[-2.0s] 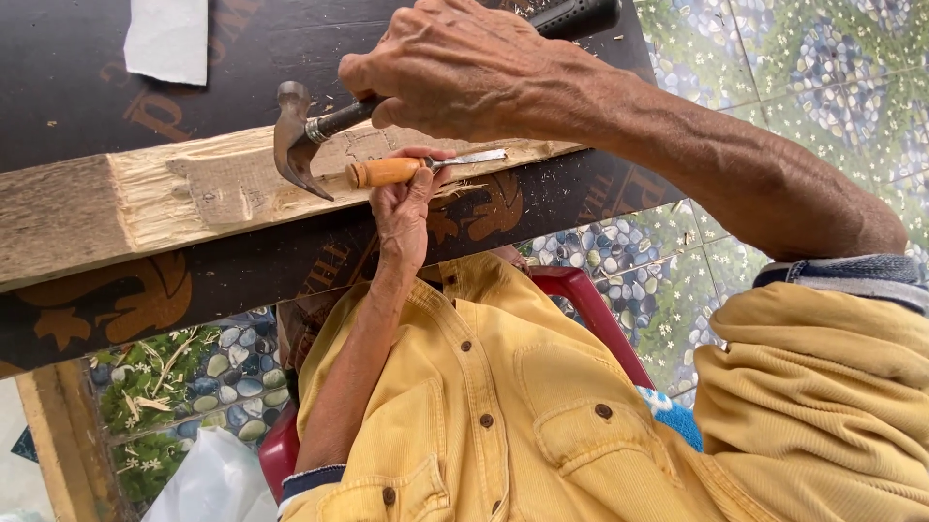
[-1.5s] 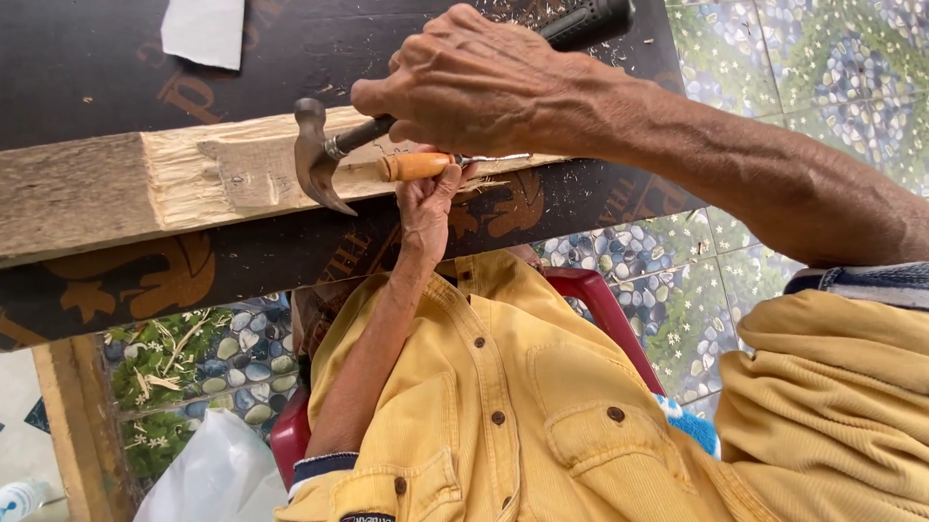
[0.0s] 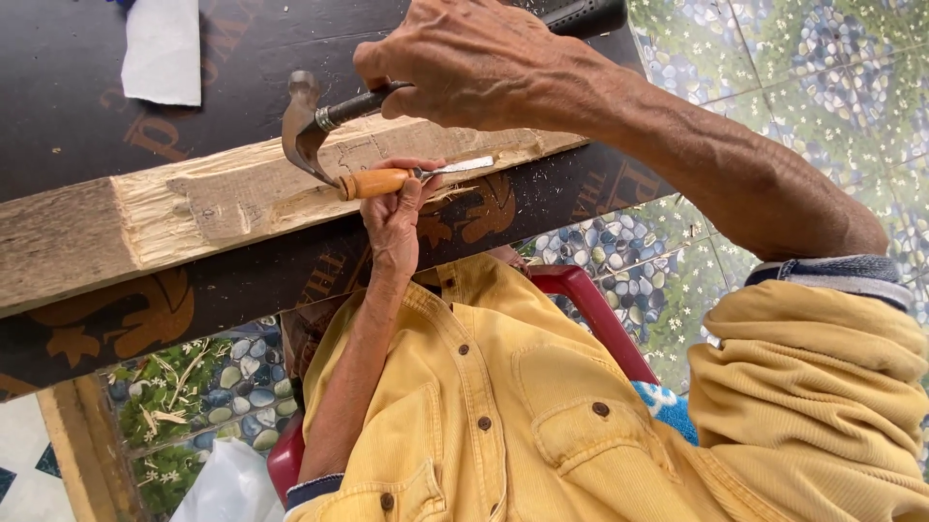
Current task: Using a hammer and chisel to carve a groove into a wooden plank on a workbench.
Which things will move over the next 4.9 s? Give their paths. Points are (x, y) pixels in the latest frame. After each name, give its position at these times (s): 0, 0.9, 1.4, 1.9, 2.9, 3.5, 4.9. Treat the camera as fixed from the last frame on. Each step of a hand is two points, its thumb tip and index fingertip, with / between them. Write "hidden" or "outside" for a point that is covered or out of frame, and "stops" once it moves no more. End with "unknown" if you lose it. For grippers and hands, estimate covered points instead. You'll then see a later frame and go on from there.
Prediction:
claw hammer with black grip: (414, 84) (415, 99) (391, 108) (399, 122) (455, 105) (396, 123) (468, 102)
left hand: (417, 176)/(416, 166) (418, 177)/(415, 168) (420, 177)/(415, 167) (427, 182)/(417, 165) (425, 175)/(424, 168) (427, 181)/(419, 165) (414, 174)/(407, 202)
right hand: (390, 102)/(391, 81) (389, 116)/(390, 97) (372, 119)/(383, 103) (381, 129)/(385, 128) (443, 117)/(450, 107) (370, 129)/(382, 120) (455, 112)/(461, 98)

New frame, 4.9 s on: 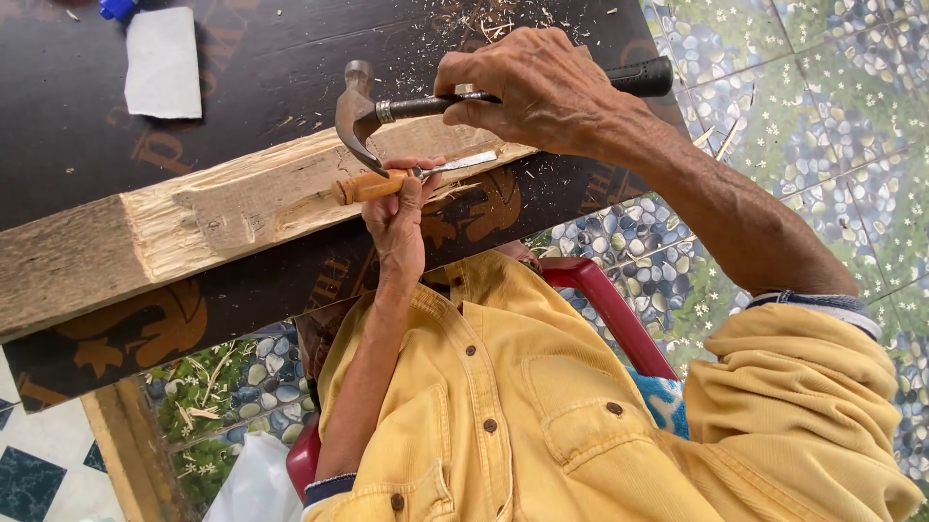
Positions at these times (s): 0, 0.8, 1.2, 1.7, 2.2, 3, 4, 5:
claw hammer with black grip: (462, 101) (413, 112) (406, 116) (409, 119) (484, 77) stops
left hand: (412, 178)/(406, 206) (424, 177)/(421, 164) (428, 178)/(429, 168) (428, 180)/(422, 166) stops
right hand: (449, 112)/(454, 98) (396, 120)/(399, 105) (382, 131)/(391, 112) (393, 124)/(396, 110) (477, 79)/(490, 71) (507, 142)/(522, 144) (514, 142)/(521, 143) (528, 148)/(514, 148)

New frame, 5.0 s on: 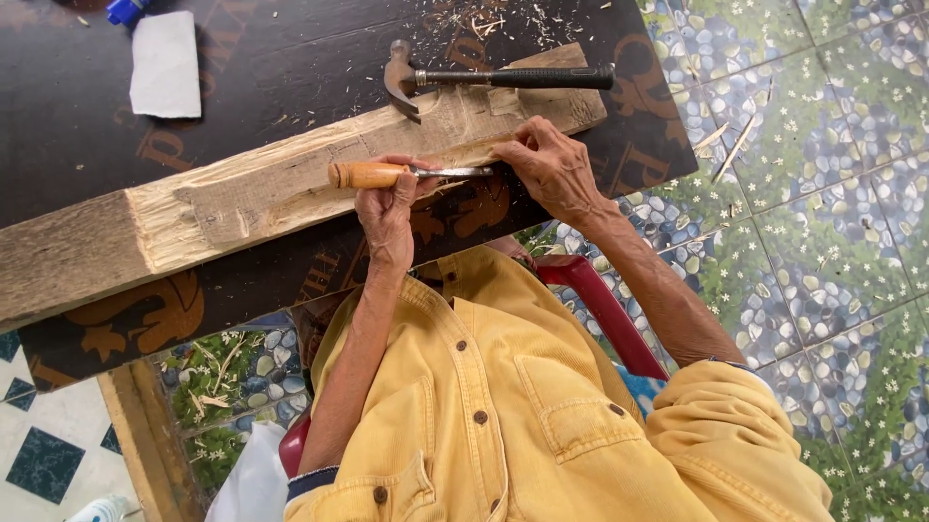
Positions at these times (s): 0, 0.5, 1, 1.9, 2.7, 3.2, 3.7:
right hand: (513, 148)/(499, 149) (504, 153)/(495, 156) (500, 154)/(502, 151) (505, 168)/(506, 162) (524, 169)/(527, 168) (517, 174)/(522, 172) (527, 98)/(535, 100)

